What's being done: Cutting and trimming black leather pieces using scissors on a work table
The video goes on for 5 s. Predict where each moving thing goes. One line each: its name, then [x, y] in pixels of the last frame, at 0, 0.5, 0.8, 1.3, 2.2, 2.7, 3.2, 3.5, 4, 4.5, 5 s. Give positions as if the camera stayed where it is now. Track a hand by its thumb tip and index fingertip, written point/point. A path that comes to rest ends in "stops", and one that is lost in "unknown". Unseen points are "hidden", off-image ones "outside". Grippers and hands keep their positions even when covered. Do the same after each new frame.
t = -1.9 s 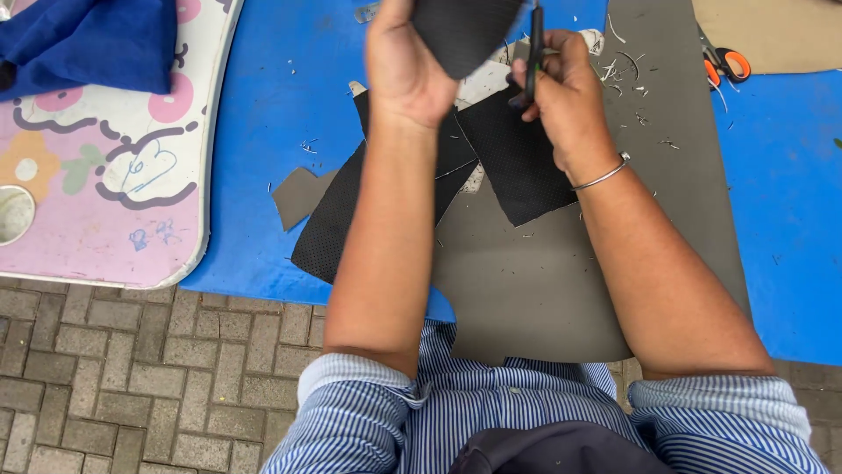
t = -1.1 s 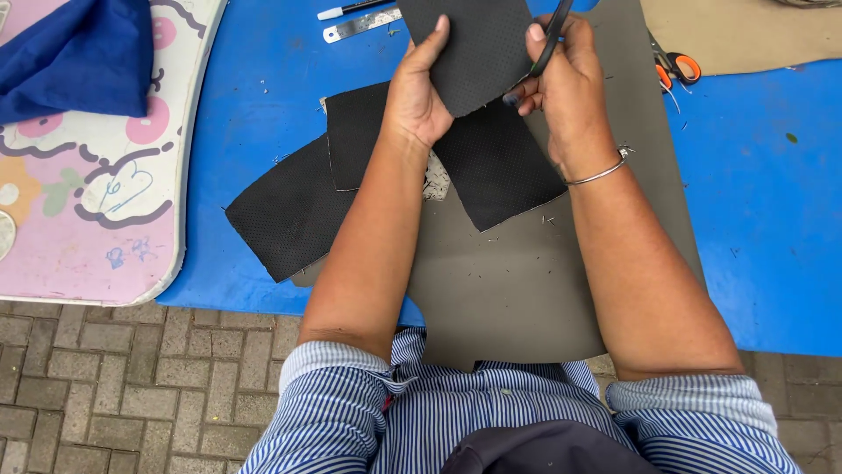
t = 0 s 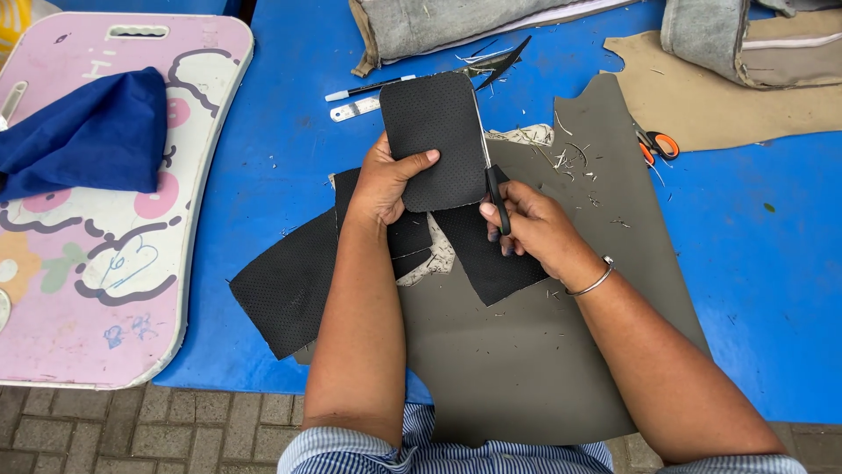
black leather piece with rounded corners: [434, 141] [445, 151] [449, 161] [478, 220] [509, 148] [413, 116] [442, 119] [452, 123] [463, 131] [431, 128] [419, 124]
scissors with black and green handles: [487, 158] [495, 153] [499, 148] [559, 134] [604, 129] [469, 168] [494, 157] [503, 150] [515, 146] [498, 157] [486, 161]
left hand: [440, 154]/[421, 125] [449, 162]/[433, 134] [454, 172]/[442, 142] [478, 231]/[489, 187] [525, 168]/[515, 144] [442, 132]/[426, 119] [480, 141]/[463, 121] [492, 155]/[476, 135] [492, 169]/[480, 144] [449, 140]/[437, 121] [415, 127]/[405, 115]
right hand: [484, 206]/[484, 202] [488, 198]/[489, 198] [491, 197]/[494, 196] [512, 191]/[528, 157] [540, 155]/[564, 148] [467, 219]/[468, 206] [482, 204]/[483, 197] [490, 196]/[489, 191] [500, 187]/[500, 187] [496, 200]/[495, 195] [496, 210]/[494, 204]

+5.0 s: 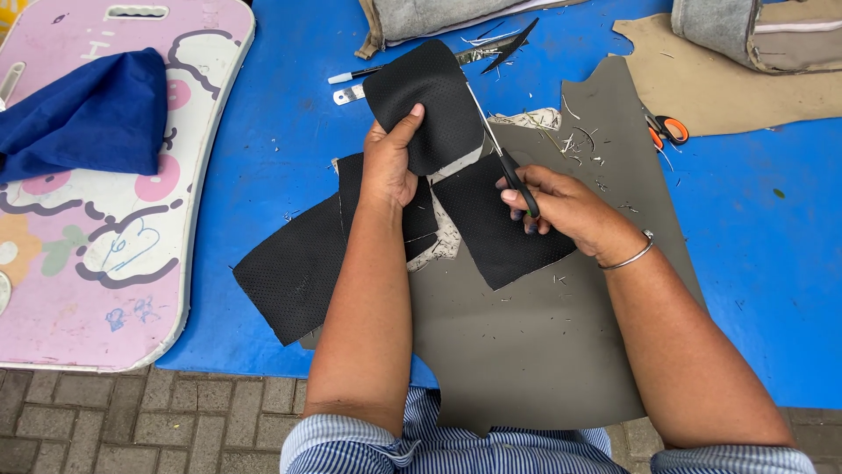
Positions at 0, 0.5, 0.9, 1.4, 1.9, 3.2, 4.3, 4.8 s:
black leather piece with rounded corners: [425, 105] [436, 110] [446, 109] [451, 117] [489, 184] [426, 81] [466, 95] [451, 106]
scissors with black and green handles: [495, 142] [499, 136] [504, 133] [518, 125] [593, 114] [495, 144] [530, 124] [517, 131]
left hand: [421, 108]/[410, 95] [420, 102]/[418, 91] [439, 112]/[432, 92] [449, 118]/[442, 100] [483, 183]/[489, 162] [451, 110]/[438, 88] [492, 124]/[482, 102] [438, 103]/[432, 85]
right hand: [504, 192]/[502, 187] [505, 192]/[503, 185] [501, 182]/[500, 178] [515, 178]/[512, 167] [534, 167]/[555, 128] [493, 197]/[490, 180] [515, 173]/[514, 164] [511, 183]/[513, 172]

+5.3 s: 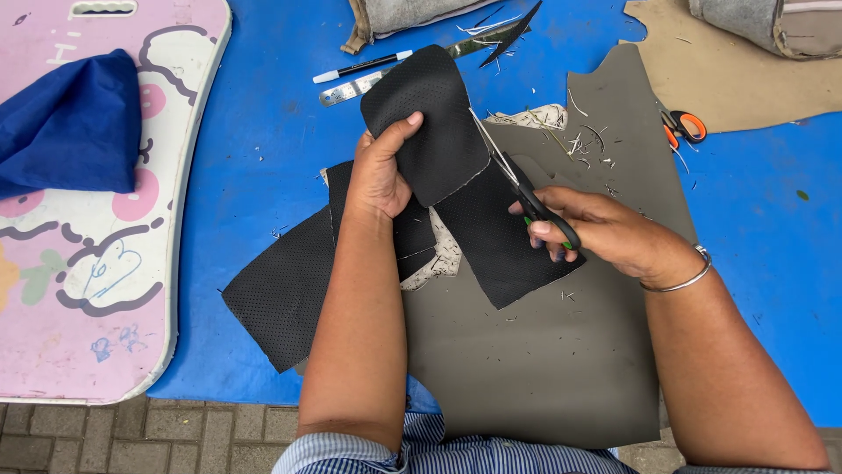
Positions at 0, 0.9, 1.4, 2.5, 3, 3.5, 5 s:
black leather piece with rounded corners: [426, 125] [459, 150] [468, 168] [510, 151] [429, 96] [452, 101] [509, 156]
scissors with black and green handles: [507, 170] [521, 150] [541, 137] [628, 124] [499, 158] [513, 151] [635, 116]
left hand: [426, 118]/[412, 102] [461, 149]/[448, 129] [471, 164]/[464, 141] [528, 221]/[542, 167] [463, 127]/[450, 112] [495, 134]/[480, 113] [509, 205]/[507, 153]
right hand: [534, 226]/[517, 215] [527, 198]/[519, 194] [536, 183]/[530, 182] [554, 165]/[593, 135] [497, 211]/[492, 194] [502, 205]/[501, 195] [563, 159]/[589, 130]

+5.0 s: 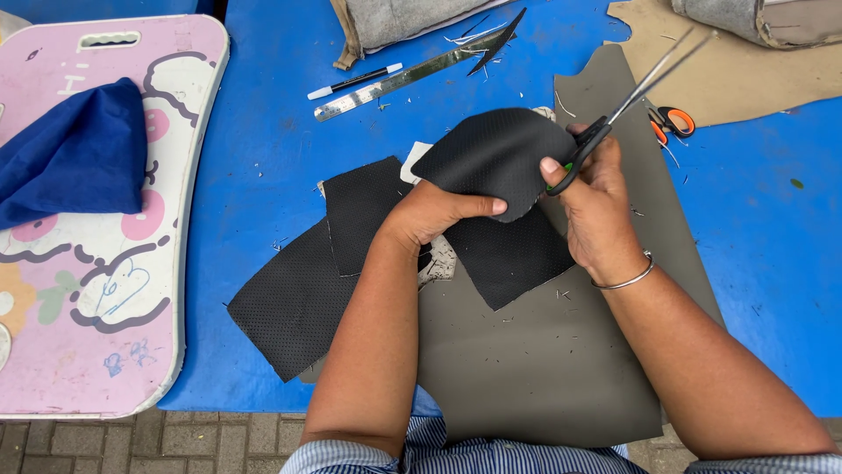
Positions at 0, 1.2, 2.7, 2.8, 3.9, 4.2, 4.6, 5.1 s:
black leather piece with rounded corners: [496, 159] [413, 121] [471, 164] [473, 172] [477, 114] [432, 103] stops
scissors with black and green handles: [614, 115] [488, 156] [525, 134] [529, 131] [556, 122] [496, 151] [488, 158] [486, 158]
left hand: [499, 207]/[495, 156] [427, 127]/[395, 105] [480, 178]/[464, 137] [482, 183]/[469, 140] [477, 139]/[473, 126] [459, 131]/[448, 121] [465, 132]/[453, 123] [464, 133]/[455, 129]
right hand: [547, 159]/[572, 130] [498, 211]/[494, 199] [521, 186]/[523, 178] [523, 181]/[523, 173] [518, 181]/[533, 153] [493, 204]/[488, 189] [487, 209]/[482, 201] [488, 206]/[485, 203]

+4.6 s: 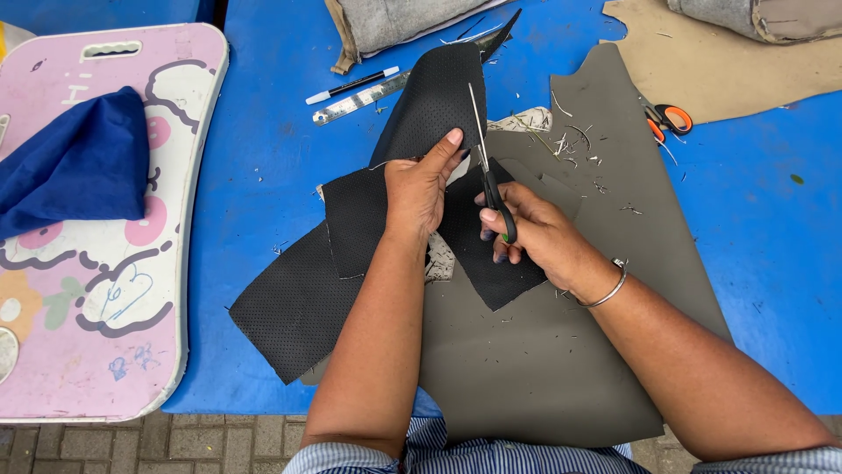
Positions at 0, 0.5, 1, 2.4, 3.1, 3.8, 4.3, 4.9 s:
black leather piece with rounded corners: [435, 105] [433, 108] [431, 104] [475, 128] [481, 168] [397, 123] [412, 128] [440, 138]
scissors with black and green handles: [484, 161] [482, 160] [484, 161] [537, 123] [564, 120] [480, 161] [485, 159] [499, 148]
left hand: [462, 134]/[450, 126] [460, 136]/[452, 132] [452, 131]/[448, 131] [496, 165]/[483, 150] [478, 162]/[472, 142] [400, 130]/[380, 111] [413, 135]/[392, 112] [441, 149]/[422, 122]
right hand: [484, 211]/[480, 202] [485, 208]/[482, 205] [485, 207]/[478, 205] [521, 174]/[522, 170] [511, 182]/[531, 150] [495, 215]/[494, 194] [497, 220]/[496, 202] [505, 203]/[504, 189]

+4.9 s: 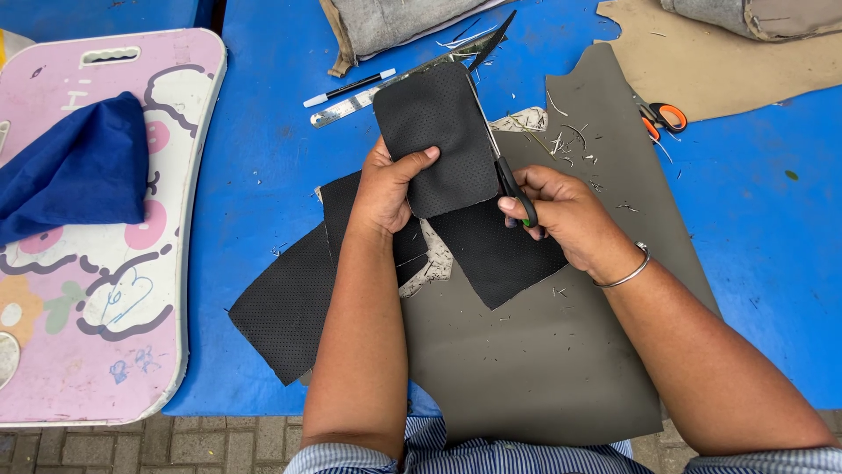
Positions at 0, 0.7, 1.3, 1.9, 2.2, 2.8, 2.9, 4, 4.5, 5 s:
black leather piece with rounded corners: [437, 138] [447, 151] [482, 208] [507, 159] [428, 111] [431, 113] [439, 116] [462, 124] [469, 130] [494, 166]
scissors with black and green handles: [495, 147] [507, 138] [568, 119] [601, 113] [499, 146] [487, 149] [488, 149] [518, 132] [526, 127] [579, 112]
left hand: [438, 149]/[419, 123] [451, 164]/[437, 133] [475, 216]/[484, 179] [512, 194]/[518, 170] [447, 131]/[433, 121] [464, 134]/[457, 139] [465, 136]/[458, 135] [494, 158]/[485, 145] [498, 163]/[487, 146] [511, 201]/[505, 165]
right hand: [501, 202]/[500, 189] [507, 188]/[506, 184] [519, 176]/[538, 140] [540, 158]/[567, 133] [494, 195]/[494, 181] [488, 203]/[487, 193] [489, 204]/[488, 193] [512, 182]/[511, 176] [519, 173]/[518, 170] [530, 160]/[549, 139]

